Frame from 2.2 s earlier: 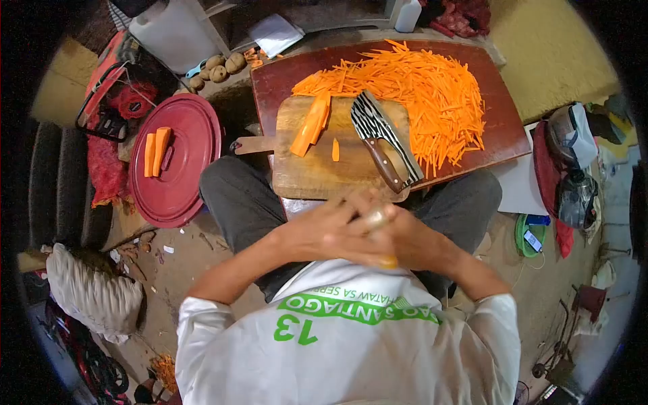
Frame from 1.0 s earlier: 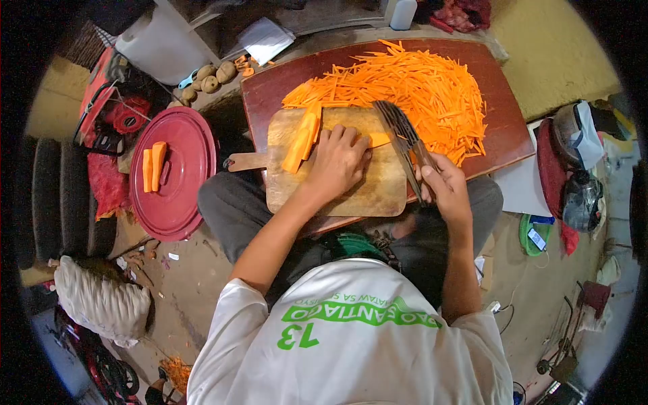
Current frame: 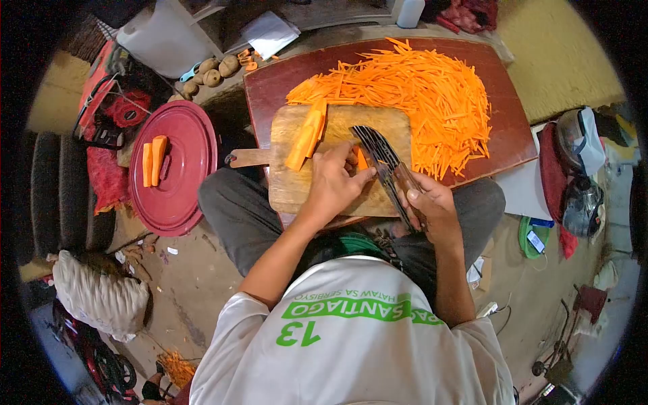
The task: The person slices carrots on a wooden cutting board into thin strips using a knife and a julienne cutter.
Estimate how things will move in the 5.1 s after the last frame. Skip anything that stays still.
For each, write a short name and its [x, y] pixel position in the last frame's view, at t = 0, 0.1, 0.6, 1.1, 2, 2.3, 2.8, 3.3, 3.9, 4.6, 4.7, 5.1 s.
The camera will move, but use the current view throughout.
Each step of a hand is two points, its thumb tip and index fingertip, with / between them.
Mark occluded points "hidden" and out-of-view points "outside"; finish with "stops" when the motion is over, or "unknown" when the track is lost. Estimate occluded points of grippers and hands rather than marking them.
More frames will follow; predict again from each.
striped knife with wooden handle: [386, 167] [388, 169] [394, 173] [389, 168] [375, 170] [358, 144] [359, 155] [355, 155] [354, 155] [364, 172] stops
flat carrot slice: [360, 158] [359, 158] [353, 163] [355, 163] [351, 153] [349, 150] [348, 151] [348, 152] stops
left hand: [368, 170]/[356, 145] [369, 170]/[356, 147] [348, 189]/[347, 169] [344, 190]/[357, 175] [353, 188]/[361, 169] [352, 188]/[360, 169] [353, 186]/[359, 168] [352, 185]/[357, 168] [352, 186]/[356, 168] stops
right hand: [409, 190]/[397, 174] [412, 192]/[402, 176] [409, 199]/[402, 183] [403, 197]/[398, 177] [391, 216]/[391, 187] [374, 183]/[372, 159] [375, 198]/[374, 174] [371, 197]/[370, 169] [369, 191]/[368, 165] [382, 210]/[381, 184] [383, 214]/[382, 186] [378, 214]/[381, 183]

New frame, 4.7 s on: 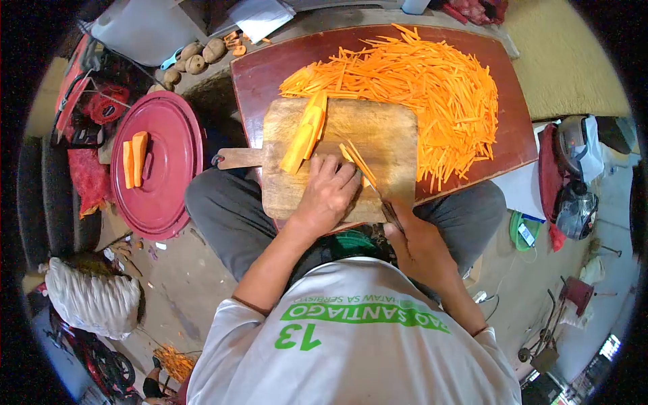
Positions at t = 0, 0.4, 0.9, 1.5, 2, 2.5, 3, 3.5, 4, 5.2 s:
striped knife with wooden handle: [376, 188] [376, 189] [375, 190] [372, 187] [373, 188] [370, 184] [370, 188] [365, 182] [384, 178] [379, 207]
flat carrot slice: [354, 161] [354, 161] [355, 163] [354, 161] [355, 161] [357, 161] [356, 162] [359, 162] [358, 171] [348, 175]
left hand: [354, 191]/[357, 175] [352, 190]/[356, 173] [351, 193]/[356, 175] [352, 191]/[356, 174] [351, 197]/[356, 174] [350, 199]/[355, 174] [348, 194]/[352, 176] [347, 196]/[350, 181] [349, 183]/[348, 176] [336, 184]/[348, 170]
right hand: [390, 227]/[389, 196] [385, 228]/[388, 193] [385, 223]/[384, 195] [389, 219]/[387, 193] [383, 218]/[383, 190] [381, 217]/[381, 188] [382, 218]/[384, 191] [377, 214]/[380, 186] [398, 214]/[398, 193] [401, 210]/[380, 208]

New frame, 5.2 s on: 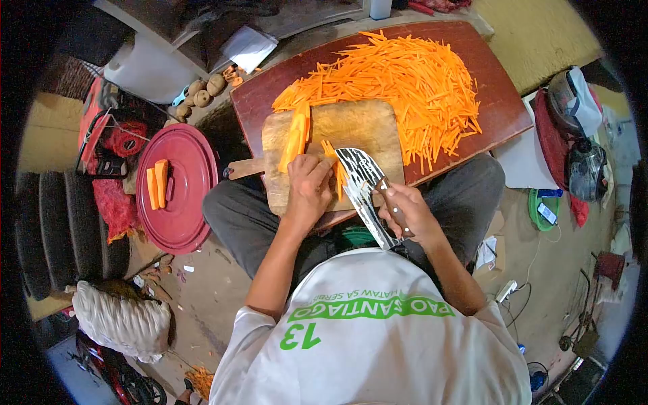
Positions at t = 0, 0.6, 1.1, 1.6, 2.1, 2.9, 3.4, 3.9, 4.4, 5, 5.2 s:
striped knife with wooden handle: [369, 190] [395, 168] [446, 128] [378, 180] [380, 167] [354, 173] [368, 186] [365, 185] [358, 178] [363, 186] [374, 160]
flat carrot slice: [335, 166] [365, 126] hidden hidden hidden hidden hidden hidden hidden hidden hidden
small carrot sliver: hidden hidden hidden [310, 168] [314, 163] [345, 178] [344, 172] [346, 173] [347, 172] hidden hidden
left hand: [327, 176]/[333, 161] [352, 154]/[371, 132] [371, 106]/[383, 91] [293, 150]/[287, 136] [309, 180]/[310, 165] [343, 185]/[343, 177] [339, 192]/[345, 171] [340, 192]/[343, 173] [338, 190]/[342, 172] [340, 182]/[341, 170] [339, 181]/[341, 171]
right hand: [388, 189]/[371, 192] [420, 165]/[399, 172] [463, 135]/[448, 135] [400, 198]/[395, 190] [393, 191]/[389, 180] [368, 195]/[364, 184] [382, 214]/[385, 207] [377, 208]/[377, 199] [368, 201]/[369, 195] [377, 206]/[377, 198] [394, 177]/[390, 171]

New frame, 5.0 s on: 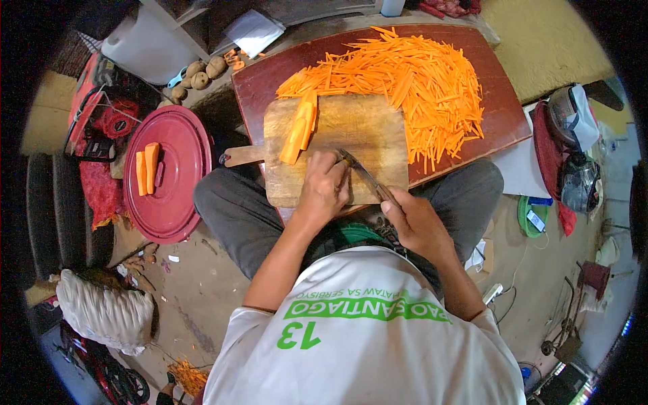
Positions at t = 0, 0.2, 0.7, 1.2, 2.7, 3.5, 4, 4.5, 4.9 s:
striped knife with wooden handle: [371, 181] [384, 156] [448, 100] [446, 121] [394, 169] [387, 172] [395, 173] [384, 176] [387, 182]
tapered carrot slice: [293, 143] [293, 143] [293, 143] [293, 143] [300, 126] [281, 141] [349, 167] [363, 162] [361, 160]
narrow stacked carrot slices: [302, 126] [302, 126] [302, 126] [302, 126] [302, 126] [289, 129] stops
left hand: [344, 176]/[347, 163] [344, 175]/[347, 165] [353, 163]/[352, 156] [426, 95]/[422, 70] [308, 142]/[295, 112] [290, 145]/[277, 128] [348, 178]/[341, 151] [359, 174]/[357, 158] [350, 182]/[360, 161]
right hand: [385, 203]/[383, 195] [403, 174]/[398, 169] [458, 119]/[456, 115] [451, 155]/[458, 140] [408, 199]/[406, 182] [402, 200]/[400, 183] [407, 201]/[403, 185] [397, 200]/[396, 180] [399, 215]/[400, 190]

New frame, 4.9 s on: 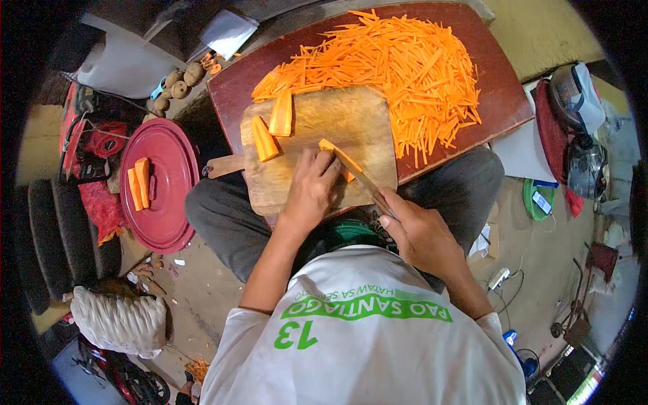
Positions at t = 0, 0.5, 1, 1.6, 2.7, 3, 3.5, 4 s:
striped knife with wooden handle: [369, 186] [355, 169] [344, 165] [361, 173] [360, 177] [337, 157] [335, 155] [336, 163]
right hand: [383, 221]/[384, 193] [374, 200]/[370, 177] [365, 195]/[360, 171] [375, 206]/[374, 179] [375, 208]/[375, 184] [352, 187]/[350, 165] [350, 185]/[349, 162] [352, 192]/[350, 171]

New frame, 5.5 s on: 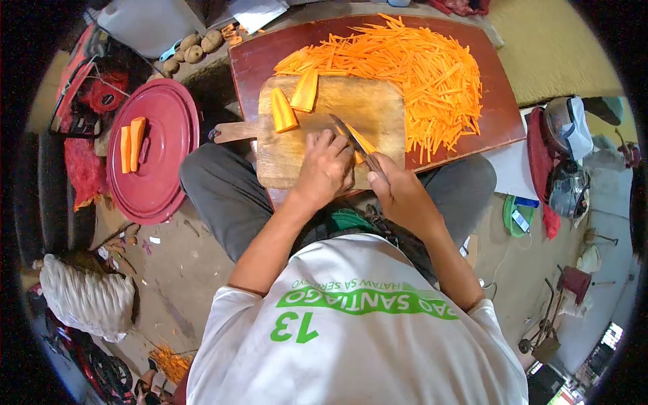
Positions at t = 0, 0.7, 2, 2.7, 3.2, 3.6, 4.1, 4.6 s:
striped knife with wooden handle: [359, 150] [360, 153] [432, 102] [455, 139] [428, 130] [397, 141] [398, 149] [391, 146]
wide carrot slice: [305, 90] [305, 90] [305, 90] [305, 90] [305, 90] [308, 83] [300, 87] [364, 147]
left hand: [345, 170]/[352, 149] [349, 167]/[350, 154] [346, 144]/[336, 149] [437, 115]/[436, 98] [393, 85]/[388, 71] [319, 93]/[311, 80] [311, 89]/[300, 73] [372, 155]/[361, 134]
right hand: [373, 175]/[372, 161] [373, 173]/[371, 160] [441, 122]/[442, 109] [441, 164]/[444, 138] [438, 170]/[446, 144] [410, 175]/[404, 155] [407, 177]/[402, 160] [405, 175]/[399, 157]

